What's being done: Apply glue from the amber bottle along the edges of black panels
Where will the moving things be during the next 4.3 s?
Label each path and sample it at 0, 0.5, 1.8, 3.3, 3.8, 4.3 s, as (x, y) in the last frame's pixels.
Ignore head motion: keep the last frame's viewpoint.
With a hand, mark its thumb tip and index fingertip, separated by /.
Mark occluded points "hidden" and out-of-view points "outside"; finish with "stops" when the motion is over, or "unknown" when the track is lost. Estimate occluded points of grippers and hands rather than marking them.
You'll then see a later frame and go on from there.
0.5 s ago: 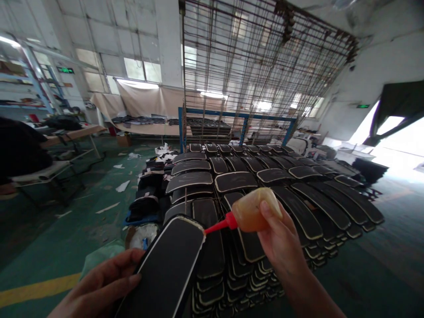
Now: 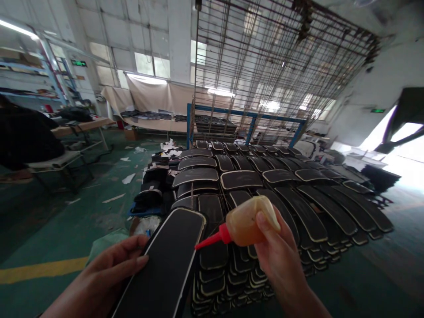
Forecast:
amber glue bottle with red nozzle: (246, 223) (232, 260) (218, 263) (251, 184) (136, 284) (149, 272)
black panel with pale edging: (161, 269) (143, 297) (117, 290) (62, 260) (93, 261) (118, 262)
left hand: (152, 264)/(149, 241) (148, 262)/(146, 244) (87, 300)/(66, 306) (53, 285)/(41, 280) unknown
right hand: (260, 212)/(259, 202) (247, 246)/(245, 221) (230, 256)/(236, 227) (258, 173)/(250, 171) (153, 260)/(146, 251) (161, 243)/(151, 244)

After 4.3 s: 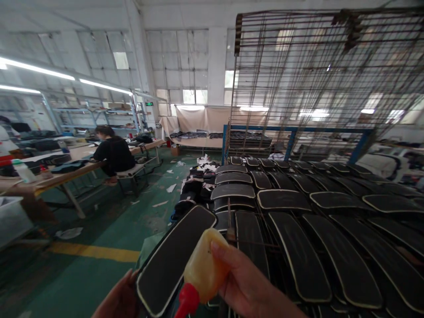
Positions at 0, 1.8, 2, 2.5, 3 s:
amber glue bottle with red nozzle: (205, 268) (278, 234) (272, 241) (260, 265) (250, 298)
black panel with pale edging: (174, 256) (194, 275) (193, 276) (185, 286) (174, 300)
left hand: (145, 276)/(150, 256) (175, 279)/(183, 243) (180, 284)/(192, 254) (184, 276)/(195, 254) (178, 270)/(188, 251)
right hand: (214, 245)/(203, 245) (290, 225)/(290, 216) (285, 231)/(285, 222) (273, 257)/(273, 237) (263, 292)/(261, 254)

